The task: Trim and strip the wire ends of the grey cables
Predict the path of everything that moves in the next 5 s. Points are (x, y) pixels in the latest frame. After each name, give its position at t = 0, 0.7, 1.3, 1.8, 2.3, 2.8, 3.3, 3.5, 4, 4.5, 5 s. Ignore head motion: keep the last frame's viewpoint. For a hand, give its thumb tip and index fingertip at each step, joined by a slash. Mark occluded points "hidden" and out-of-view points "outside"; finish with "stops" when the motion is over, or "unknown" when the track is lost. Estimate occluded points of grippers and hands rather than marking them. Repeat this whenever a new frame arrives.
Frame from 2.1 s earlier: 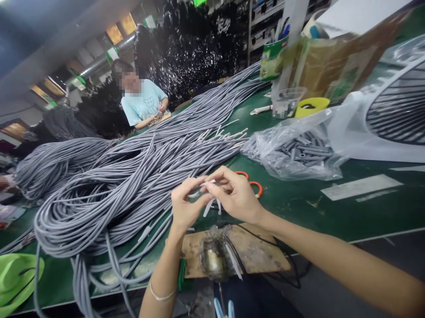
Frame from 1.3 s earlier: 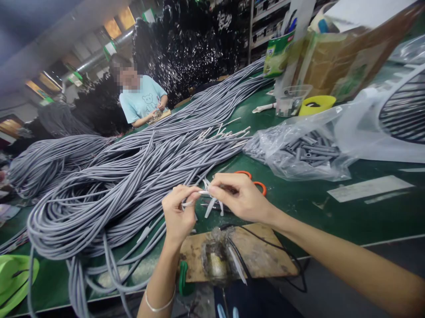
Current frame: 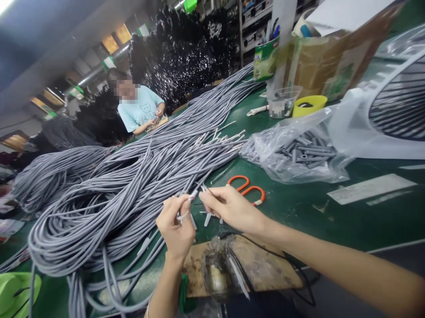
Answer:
grey cable: (191, 197) (195, 198) (200, 202) (201, 201) (189, 195) (206, 209) (187, 197) (176, 188) (174, 188) (173, 191) (185, 194)
black metal thread snips: (226, 220) (226, 220) (226, 220) (226, 220) (226, 220) (226, 220) (226, 220) (226, 220) (211, 211) (197, 202) (196, 191)
left hand: (186, 201)/(194, 201) (198, 205)/(205, 202) (196, 204)/(204, 208) (200, 199)/(204, 202) (190, 200)/(190, 191) (206, 209)/(212, 208) (190, 196)/(194, 195) (180, 189)/(183, 188) (176, 190)/(178, 185) (173, 191)/(177, 189) (186, 195)/(191, 195)
right hand: (195, 193)/(212, 212) (203, 189)/(216, 209) (211, 193)/(202, 196) (208, 192)/(216, 203) (206, 189)/(201, 175) (211, 188)/(216, 197) (197, 213)/(208, 225) (219, 211)/(232, 220) (217, 215)/(215, 218) (203, 197)/(199, 202) (198, 192)/(203, 186)

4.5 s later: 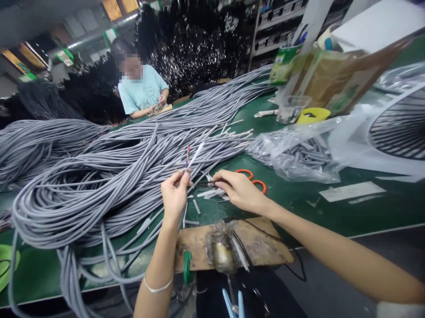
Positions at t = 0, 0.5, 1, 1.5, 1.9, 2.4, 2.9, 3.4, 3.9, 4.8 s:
grey cable: (186, 172) (201, 176) (204, 183) (209, 183) (218, 183) (189, 177) (206, 175) (216, 178) (217, 173) (208, 167)
black metal thread snips: (215, 184) (217, 173) (215, 177) (221, 173) (236, 180) (223, 188) (220, 175) (236, 168) (224, 170) (221, 166)
left hand: (188, 171)/(190, 171) (204, 176)/(205, 177) (209, 179)/(212, 189) (215, 181)/(216, 186) (220, 186)/(223, 191) (185, 171)/(192, 174) (206, 178)/(209, 182) (219, 184)/(220, 179) (223, 181)/(214, 180) unknown
right hand: (216, 181)/(211, 186) (216, 174)/(216, 171) (215, 178)/(217, 174) (221, 176)/(217, 174) (220, 177)/(225, 185) (213, 199)/(216, 194) (213, 179)/(215, 173) (221, 169)/(227, 177) (218, 172)/(225, 177) (205, 170)/(211, 167)

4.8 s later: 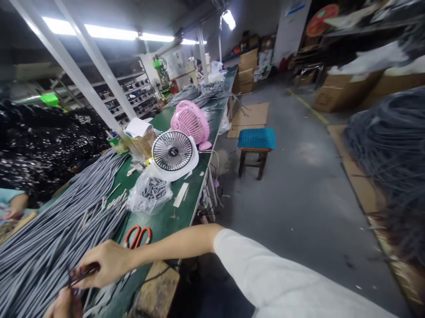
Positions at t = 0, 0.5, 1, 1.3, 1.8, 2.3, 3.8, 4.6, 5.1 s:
grey cable: (72, 287) (83, 285) (94, 282) (77, 296) (73, 306) (77, 306) (64, 309) (59, 315) (67, 309)
orange-handled scissors: (136, 239) (136, 239) (136, 239) (136, 239) (136, 239) (136, 239) (95, 269) (97, 279) (99, 279)
black metal thread snips: (85, 272) (91, 265) (96, 258) (88, 271) (90, 262) (133, 278) (137, 280) stops

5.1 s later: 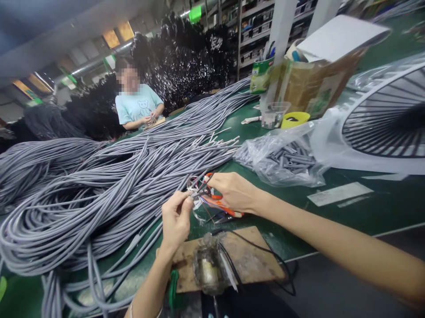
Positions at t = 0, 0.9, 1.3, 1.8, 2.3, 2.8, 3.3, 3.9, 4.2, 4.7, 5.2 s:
grey cable: (192, 195) outside hidden hidden hidden hidden hidden hidden hidden hidden hidden
grey cable: hidden hidden (162, 219) (148, 222) (129, 225) (184, 184) (179, 187) (179, 185) (206, 193) (205, 192) (200, 191)
orange-handled scissors: (214, 194) (237, 198) (246, 199) (244, 195) (242, 190) stops
left hand: (191, 197)/(198, 199) outside (162, 217)/(163, 216) unknown

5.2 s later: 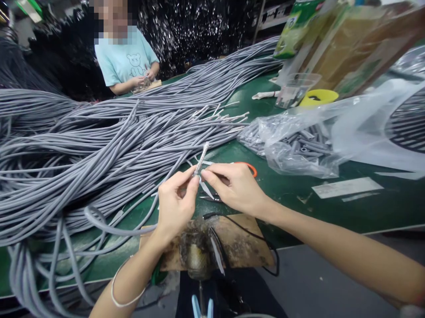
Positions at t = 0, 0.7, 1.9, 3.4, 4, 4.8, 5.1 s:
grey cable: (197, 171) (198, 172) (194, 172) (195, 169) (199, 172) (180, 169) (192, 167)
left hand: (199, 177)/(202, 165) (200, 177)/(203, 167) (194, 178)/(196, 177) (194, 176)/(195, 171) (197, 178)/(198, 173) (183, 174)/(186, 175) (195, 171)/(196, 174)
right hand: (203, 172)/(214, 188) (205, 172)/(216, 189) (206, 173)/(209, 182) (209, 171)/(208, 179) (206, 172)/(207, 183) (194, 216)/(198, 221) (206, 169)/(207, 182)

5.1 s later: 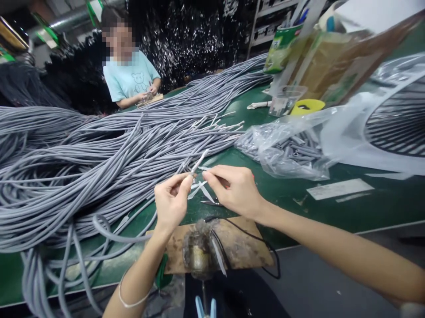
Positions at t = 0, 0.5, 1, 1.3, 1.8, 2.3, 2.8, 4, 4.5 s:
grey cable: (193, 172) (198, 179) (193, 172) (198, 175) (184, 172) (196, 176) hidden (193, 175) (195, 173)
left hand: (195, 175)/(197, 178) (196, 182)/(198, 178) (194, 174)/(200, 181) (199, 178)/(202, 183) (187, 172)/(193, 179) (200, 174)/(202, 185) unknown
right hand: (205, 173)/(207, 185) (203, 182)/(206, 193) (207, 171)/(209, 182) (204, 174)/(207, 186) (196, 197)/(198, 202) (203, 175)/(203, 184) (190, 213)/(195, 217) (201, 174)/(206, 188) (201, 172)/(203, 185)

